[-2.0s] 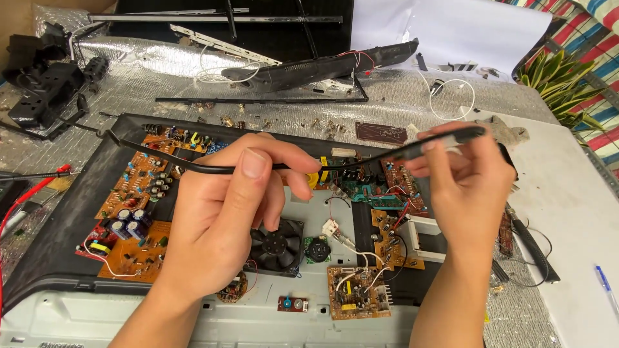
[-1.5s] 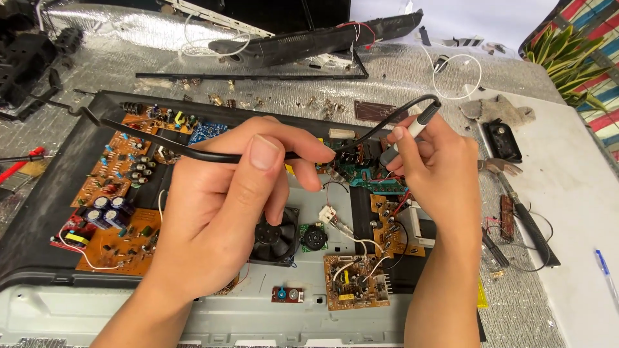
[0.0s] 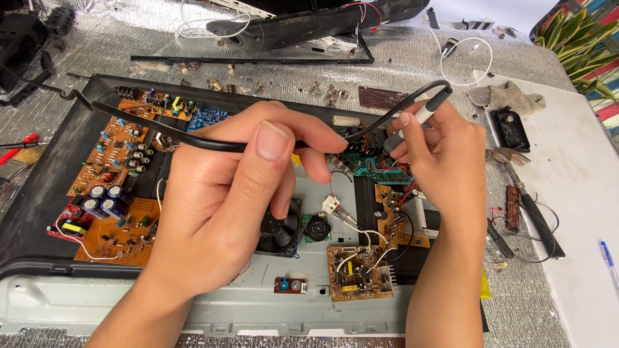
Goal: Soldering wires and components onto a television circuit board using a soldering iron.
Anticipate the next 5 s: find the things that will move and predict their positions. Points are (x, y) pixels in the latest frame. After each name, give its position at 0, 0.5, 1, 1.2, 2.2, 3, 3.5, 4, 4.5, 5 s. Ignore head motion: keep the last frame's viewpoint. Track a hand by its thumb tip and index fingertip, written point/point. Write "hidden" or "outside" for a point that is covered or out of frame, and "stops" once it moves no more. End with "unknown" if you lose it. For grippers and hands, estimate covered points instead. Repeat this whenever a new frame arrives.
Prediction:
grey and white soldering iron: (408, 129) (409, 126) (409, 126) (408, 125) (412, 127) (440, 119) (409, 125) (412, 124) (415, 122) (406, 126)
left hand: (279, 131)/(337, 145) (277, 130)/(337, 146) (278, 130)/(337, 145) (279, 133)/(338, 147) (280, 130)/(339, 146) (275, 124)/(341, 136) (291, 127)/(349, 138) (295, 129)/(350, 141) (289, 130)/(347, 141) (289, 129)/(346, 139)
right hand: (405, 116)/(404, 121) (404, 117)/(403, 122) (403, 117)/(403, 122) (402, 116)/(399, 125) (410, 116)/(409, 121) (436, 104)/(434, 113) (408, 108)/(405, 118) (410, 107)/(408, 116) (409, 108)/(408, 118) (405, 108)/(402, 122)

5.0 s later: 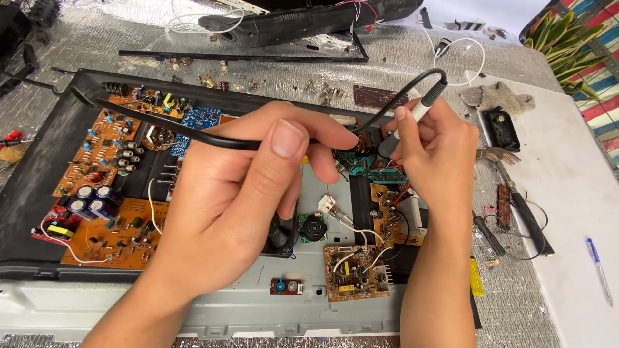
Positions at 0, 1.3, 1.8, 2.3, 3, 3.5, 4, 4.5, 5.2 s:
grey and white soldering iron: (404, 127) (408, 127) (412, 126) (412, 126) (413, 127) (414, 127) (417, 122) (411, 122) (410, 124)
black soldering iron power cord: (271, 145) (281, 147) (282, 147) (281, 147) (271, 149) (262, 149) (260, 148) stops
right hand: (403, 108)/(400, 122) (405, 109)/(405, 122) (407, 110)/(409, 123) (407, 111)/(408, 122) (409, 112)/(408, 122) (409, 111)/(408, 124) (407, 112)/(410, 134) (407, 112)/(404, 124) (406, 113)/(404, 118)

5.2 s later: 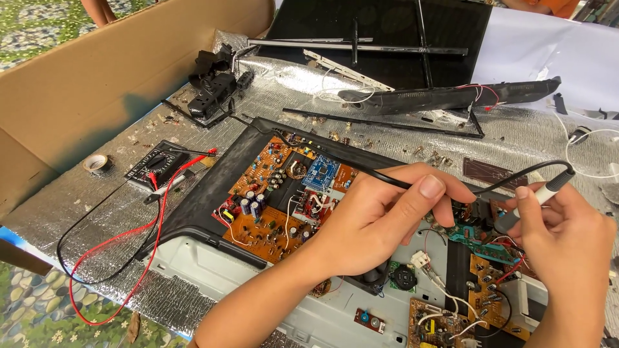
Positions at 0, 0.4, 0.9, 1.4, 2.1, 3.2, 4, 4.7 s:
grey and white soldering iron: (529, 204) (534, 204) (549, 205) (573, 192) (555, 192) (547, 203) outside outside
black soldering iron power cord: (406, 186) (407, 185) (405, 183) (414, 186) (418, 192) (418, 187) (416, 187) (393, 202)
left hand: (434, 183)/(469, 199) (436, 183)/(467, 199) (432, 181)/(468, 190) (436, 183)/(471, 193) (443, 189)/(474, 198) (441, 186)/(466, 191) (434, 178)/(459, 197) (418, 190)/(455, 197)
right hand: (526, 192)/(523, 197) (527, 191)/(523, 200) (541, 188)/(534, 199) (590, 184)/(577, 181) (542, 188)/(536, 184) (535, 197)/(527, 199) outside outside

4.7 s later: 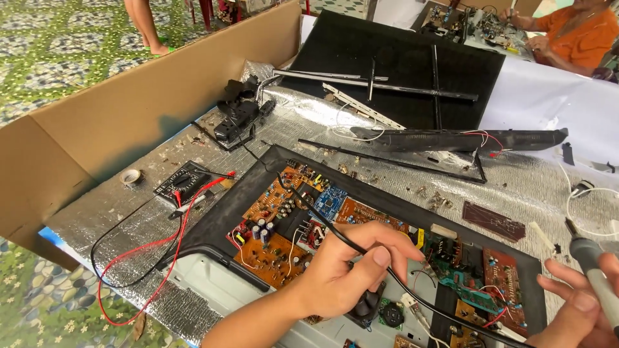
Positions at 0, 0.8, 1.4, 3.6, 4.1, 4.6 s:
grey and white soldering iron: (595, 271) (566, 288) (561, 307) (604, 269) (502, 278) hidden
black soldering iron power cord: (368, 253) (351, 262) (351, 269) (389, 295) (384, 297) (362, 273)
left hand: (385, 249)/(417, 255) (364, 257)/(392, 270) (367, 263)/(391, 273) (423, 305)/(441, 321) (420, 300)/(464, 314) (402, 260)/(430, 287)
right hand: (606, 302)/(600, 258) (556, 289)/(586, 293) (541, 304)/(567, 312) outside/(582, 297) (541, 345)/(515, 313) outside/(585, 286)

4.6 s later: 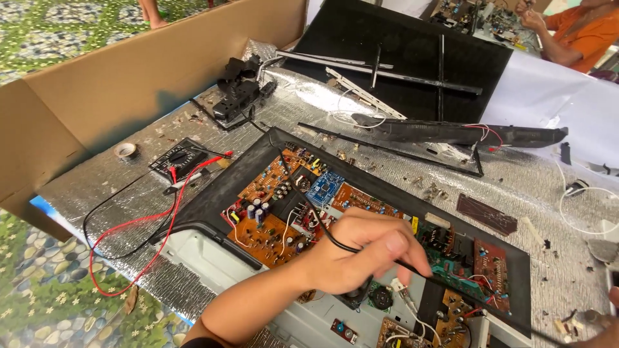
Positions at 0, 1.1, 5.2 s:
grey and white soldering iron: hidden (497, 254) outside
black soldering iron power cord: (363, 251) (370, 232) (377, 252)
left hand: (405, 240)/(429, 269) (407, 220)/(428, 234) (415, 257)/(393, 277)
right hand: (617, 305)/(580, 277) (504, 254)/(483, 272) outside/(604, 320)

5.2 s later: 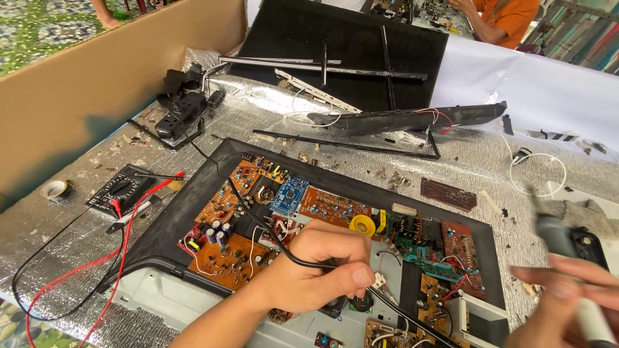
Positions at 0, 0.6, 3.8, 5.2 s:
grey and white soldering iron: (571, 271) (531, 252) hidden (542, 259)
black soldering iron power cord: (334, 268) (319, 243) (313, 264) (319, 271)
left hand: (371, 268)/(355, 291) (346, 230)/(346, 262) (364, 268)/(365, 271) (367, 275)/(358, 281)
right hand: (578, 307)/(557, 285) (515, 238)/(536, 242) (537, 249)/(515, 252) (531, 251)/(569, 271)

